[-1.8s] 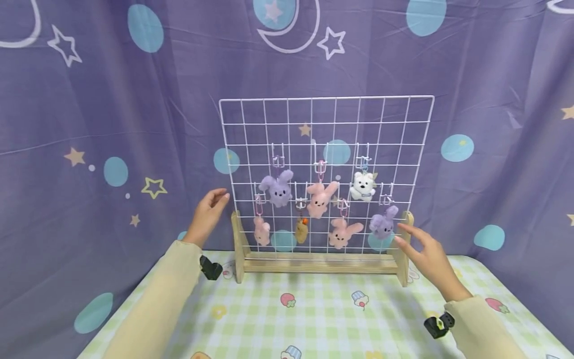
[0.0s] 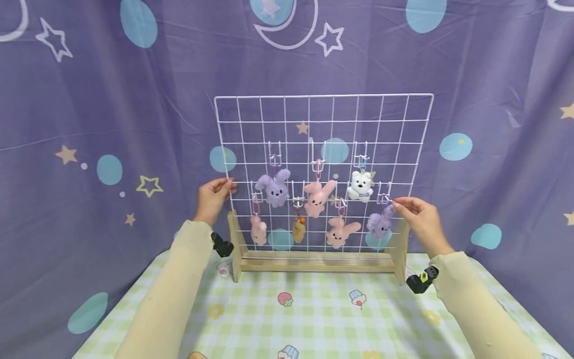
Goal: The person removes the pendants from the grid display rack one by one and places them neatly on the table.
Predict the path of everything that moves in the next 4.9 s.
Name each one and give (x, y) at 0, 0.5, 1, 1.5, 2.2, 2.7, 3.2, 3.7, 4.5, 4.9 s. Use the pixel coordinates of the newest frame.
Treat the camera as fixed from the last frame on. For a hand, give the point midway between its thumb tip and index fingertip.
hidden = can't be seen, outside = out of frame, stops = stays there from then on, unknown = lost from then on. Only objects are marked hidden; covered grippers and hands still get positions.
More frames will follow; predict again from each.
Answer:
purple plush bunny pendant: (379, 223) (379, 225) (378, 223) (380, 226) (383, 227) (386, 226) (391, 234) (388, 258) (389, 307) (392, 316)
right hand: (387, 202) (384, 202) (383, 202) (384, 202) (386, 201) (390, 199) (396, 207) (392, 231) (394, 280) (392, 290)

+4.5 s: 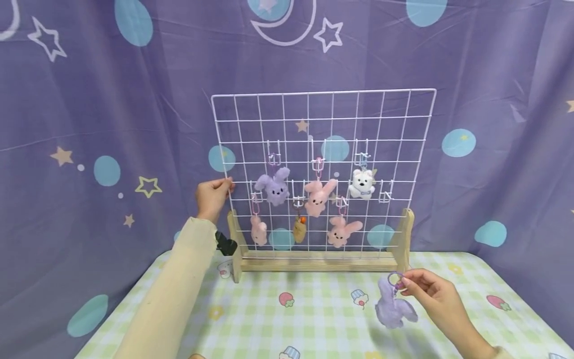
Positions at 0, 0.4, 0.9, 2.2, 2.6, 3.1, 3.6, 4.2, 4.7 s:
purple plush bunny pendant: (392, 309) (394, 318) (379, 322) (361, 327) (364, 318) stops
right hand: (397, 281) (395, 291) (384, 299) (355, 298) (365, 287) (370, 293) (370, 289) (370, 237) (368, 178)

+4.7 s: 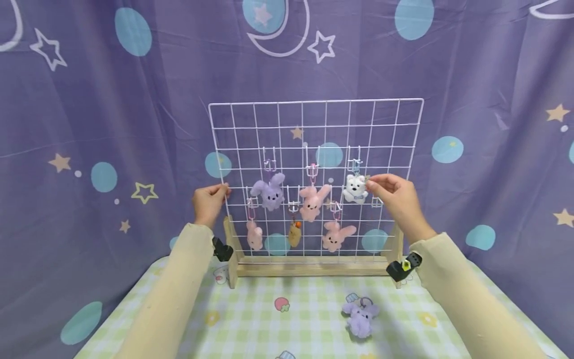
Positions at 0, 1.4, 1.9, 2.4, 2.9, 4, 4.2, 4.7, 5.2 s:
white plush dog pendant: (354, 188) (355, 189) (356, 188) (359, 190) (358, 197) (335, 266) (331, 279) (325, 316) (321, 325)
right hand: (361, 182) (349, 168) (351, 167) (353, 169) (351, 177) (325, 248) (322, 261) (316, 293) (315, 303)

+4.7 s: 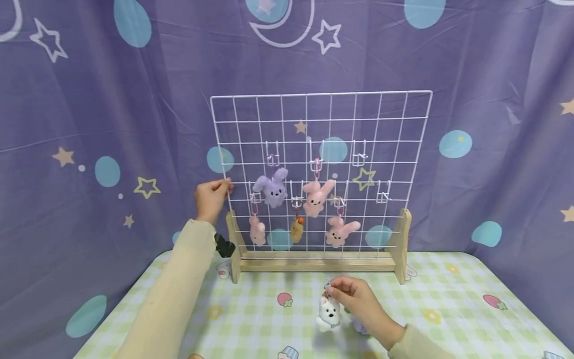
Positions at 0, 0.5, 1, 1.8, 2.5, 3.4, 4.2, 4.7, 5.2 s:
right hand: (320, 290) (318, 300) (319, 293) (323, 288) (327, 282) (328, 228) (315, 191) (313, 177) (312, 173)

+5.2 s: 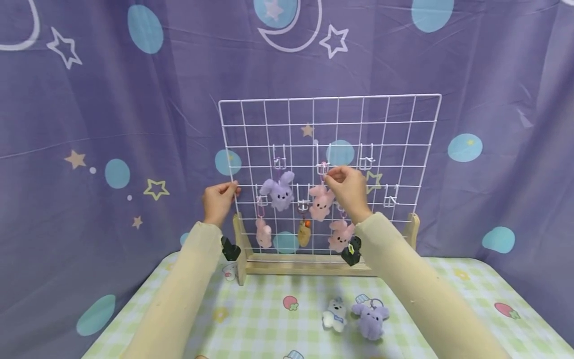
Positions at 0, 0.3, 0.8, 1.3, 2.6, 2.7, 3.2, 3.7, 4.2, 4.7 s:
pink plush bunny pendant: (320, 202) (320, 202) (320, 203) (320, 203) (323, 203) (323, 203) (321, 216) (313, 243) (316, 274) (318, 301)
right hand: (319, 176) (316, 175) (319, 171) (317, 167) (319, 162) (319, 162) (317, 175) (308, 205) (310, 238) (310, 267)

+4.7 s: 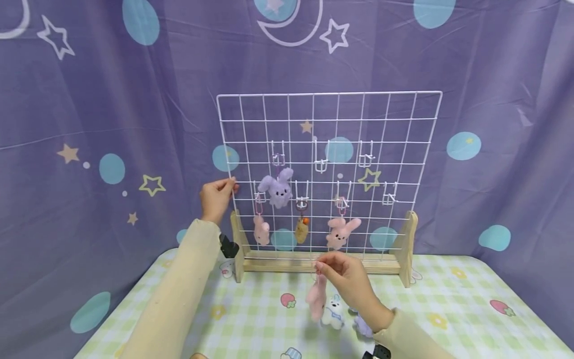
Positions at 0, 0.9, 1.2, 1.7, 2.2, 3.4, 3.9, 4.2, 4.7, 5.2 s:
pink plush bunny pendant: (317, 299) (310, 309) (311, 306) (309, 305) (309, 305) (306, 300) stops
right hand: (309, 265) (303, 274) (304, 269) (306, 269) (306, 272) (310, 260) (292, 238) (284, 221) (283, 192) (280, 169)

